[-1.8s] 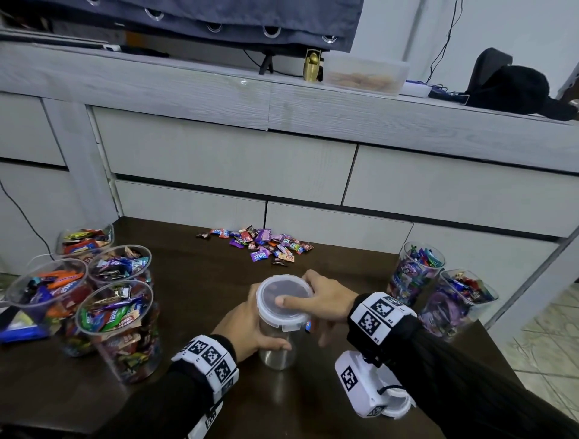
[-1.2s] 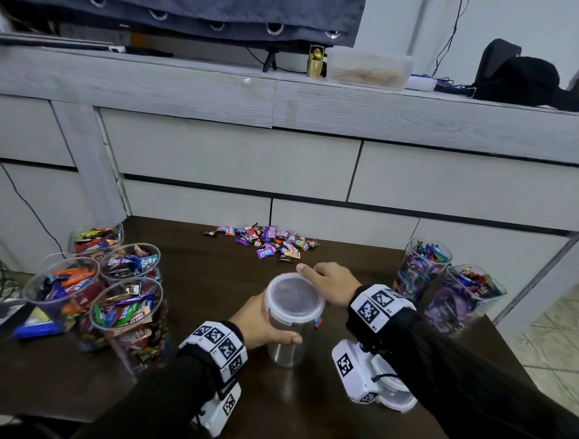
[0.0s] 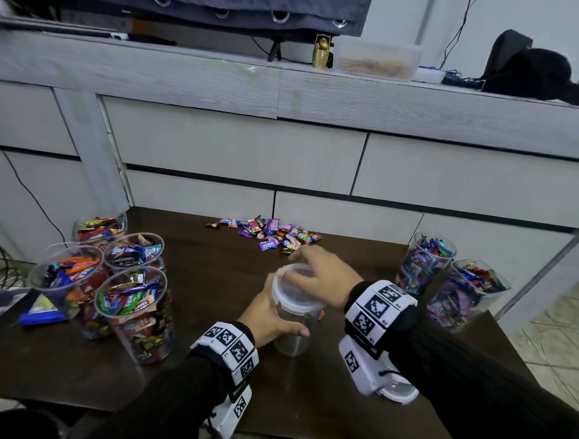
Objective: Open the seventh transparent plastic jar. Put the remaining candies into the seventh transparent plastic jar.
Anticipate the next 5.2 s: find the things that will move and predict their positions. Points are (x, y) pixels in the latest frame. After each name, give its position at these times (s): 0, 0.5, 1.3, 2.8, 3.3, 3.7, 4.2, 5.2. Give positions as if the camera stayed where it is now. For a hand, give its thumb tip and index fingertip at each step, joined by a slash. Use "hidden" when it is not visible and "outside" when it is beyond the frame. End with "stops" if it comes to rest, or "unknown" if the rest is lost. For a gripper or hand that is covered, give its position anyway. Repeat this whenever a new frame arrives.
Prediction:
clear round plastic jar: (294, 322) (291, 323) (306, 314) (306, 305) (306, 309) (307, 318) stops
round clip-on jar lid: (297, 289) (296, 287) (316, 282) (389, 261) (383, 305) (386, 301) (390, 294) (390, 294)
left hand: (309, 335)/(294, 276) (297, 327)/(298, 267) (317, 320)/(303, 263) (315, 324)/(311, 277) (317, 329)/(311, 279) (275, 267)/(288, 266) (249, 258)/(235, 250) (281, 237)/(262, 219)
right hand: (278, 272)/(288, 260) (303, 316)/(271, 280) (320, 262)/(331, 277) (367, 264)/(395, 247) (366, 319)/(391, 288) (337, 303)/(339, 285) (310, 293)/(307, 290) (280, 252)/(290, 221)

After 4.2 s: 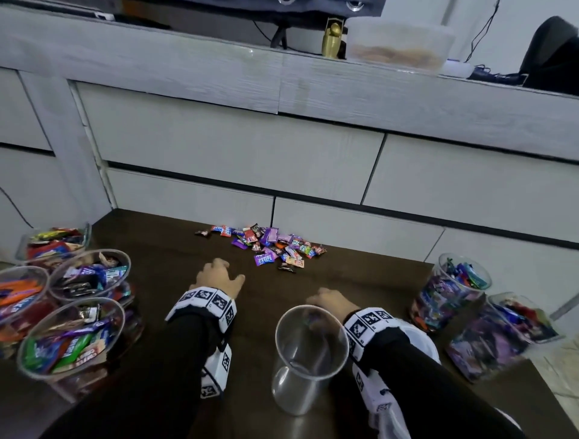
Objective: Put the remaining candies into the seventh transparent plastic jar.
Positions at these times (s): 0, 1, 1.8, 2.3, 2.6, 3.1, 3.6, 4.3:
pile of wrapped candies: (270, 245) (276, 247) (285, 294) (281, 311) (277, 313) (274, 307) (281, 253) (324, 285)
left hand: (241, 276)/(225, 265) (280, 248)/(259, 227) (281, 310)/(279, 274) (277, 324)/(286, 282) (273, 312)/(282, 291) (276, 293)/(270, 283) (296, 256)/(289, 248) (345, 297)/(341, 291)
right hand: (311, 321)/(307, 317) (278, 266)/(291, 231) (288, 307)/(287, 275) (289, 327)/(285, 290) (299, 321)/(287, 293) (321, 309)/(312, 304) (342, 284)/(336, 278) (359, 291)/(354, 284)

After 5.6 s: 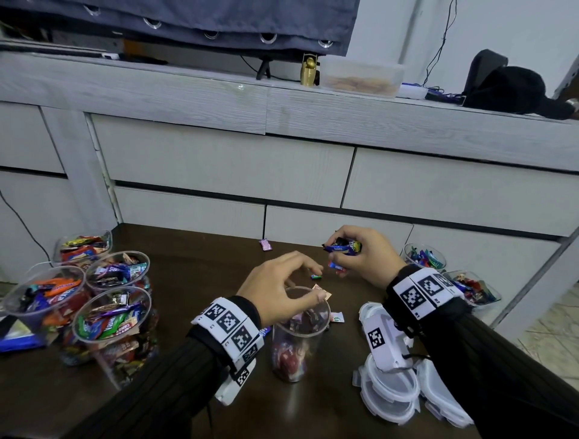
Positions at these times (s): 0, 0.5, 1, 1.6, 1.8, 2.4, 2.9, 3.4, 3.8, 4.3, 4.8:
pile of wrapped candies: (342, 247) (306, 296) (306, 303) (274, 312) (274, 312) (274, 312) (274, 312) (275, 307) (282, 305) (288, 301) hidden
left hand: (325, 294)/(322, 274) (308, 342)/(305, 291) (306, 325)/(306, 292) (260, 321)/(245, 297) (254, 334)/(240, 305) (273, 263)/(263, 254) (271, 256)/(267, 248) (270, 331)/(270, 279) (282, 315)/(276, 292) (279, 316)/(278, 299) (280, 315)/(279, 298)
right hand: (330, 257)/(327, 248) (299, 312)/(286, 298) (298, 310)/(280, 311) (324, 275)/(322, 258) (327, 327)/(343, 293) (308, 282)/(312, 264) (292, 302)/(303, 276) (286, 312)/(286, 275) (285, 307)/(285, 292) (295, 303)/(295, 292) (286, 316)/(282, 295)

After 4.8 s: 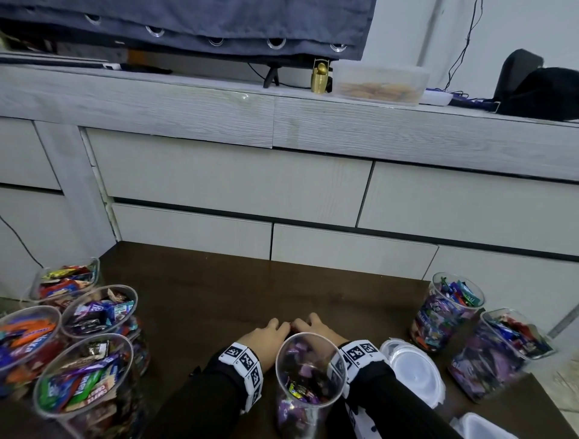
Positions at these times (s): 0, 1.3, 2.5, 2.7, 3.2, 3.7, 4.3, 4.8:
clear round plastic jar: (308, 385) (308, 385) (308, 385) (308, 385) (300, 384) (294, 400) (300, 404) (298, 376)
pile of wrapped candies: hidden (326, 334) (343, 328) (346, 326) (322, 315) (300, 365) (294, 422) (294, 422)
left hand: (288, 353)/(287, 332) (324, 359)/(314, 344) (339, 369)/(328, 351) (341, 373)/(335, 353) (326, 414)/(311, 320) (322, 409)/(310, 332) (321, 405)/(312, 332) (262, 347)/(264, 328)
right hand: (295, 356)/(290, 328) (339, 337)/(326, 325) (346, 332)/(332, 320) (346, 333)/(331, 322) (311, 319)/(301, 305) (298, 369)/(290, 358) (291, 366)/(297, 348) (330, 408)/(326, 344)

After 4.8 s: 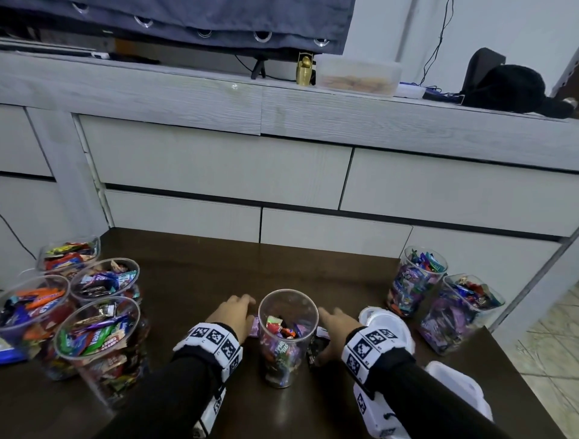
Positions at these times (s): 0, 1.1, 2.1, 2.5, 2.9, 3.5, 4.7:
left hand: (254, 315)/(255, 299) (273, 311)/(278, 314) (301, 353)/(291, 277) (310, 348)/(291, 281) (307, 347)/(289, 293) (301, 351)/(290, 292) (287, 317)/(290, 291)
right hand: (315, 362)/(312, 311) (303, 342)/(297, 328) (333, 300)/(325, 294) (302, 293)/(297, 281) (289, 316)/(271, 306) (298, 314)/(276, 301) (290, 359)/(294, 289)

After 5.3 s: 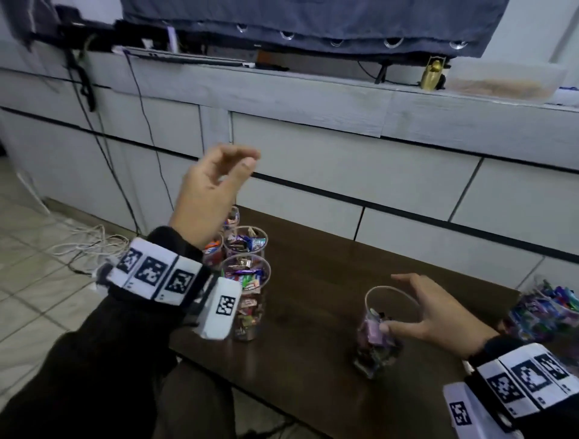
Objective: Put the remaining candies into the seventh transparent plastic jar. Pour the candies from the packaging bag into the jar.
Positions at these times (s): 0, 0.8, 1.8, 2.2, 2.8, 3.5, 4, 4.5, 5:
clear round plastic jar: (384, 331) (388, 319) stops
blue-edged candy bag: (181, 270) (174, 267) (198, 352) (306, 367) (361, 374) (366, 394) (370, 400) (373, 411) (378, 404)
left hand: (249, 161)/(256, 153) (185, 294)/(179, 276) (212, 341)/(209, 338) (329, 337)/(322, 345) (359, 375)/(369, 364) (389, 381)/(372, 376) (385, 381)/(375, 372) (399, 407)/(385, 396) (395, 381)/(389, 362)
right hand: (379, 328)/(385, 275) (282, 357)/(287, 322) (277, 357)/(282, 354) (314, 360)/(319, 344) (383, 360)/(376, 360) (394, 353)/(394, 362) (393, 361)/(389, 363) (406, 363)/(402, 366) (407, 366)/(387, 362)

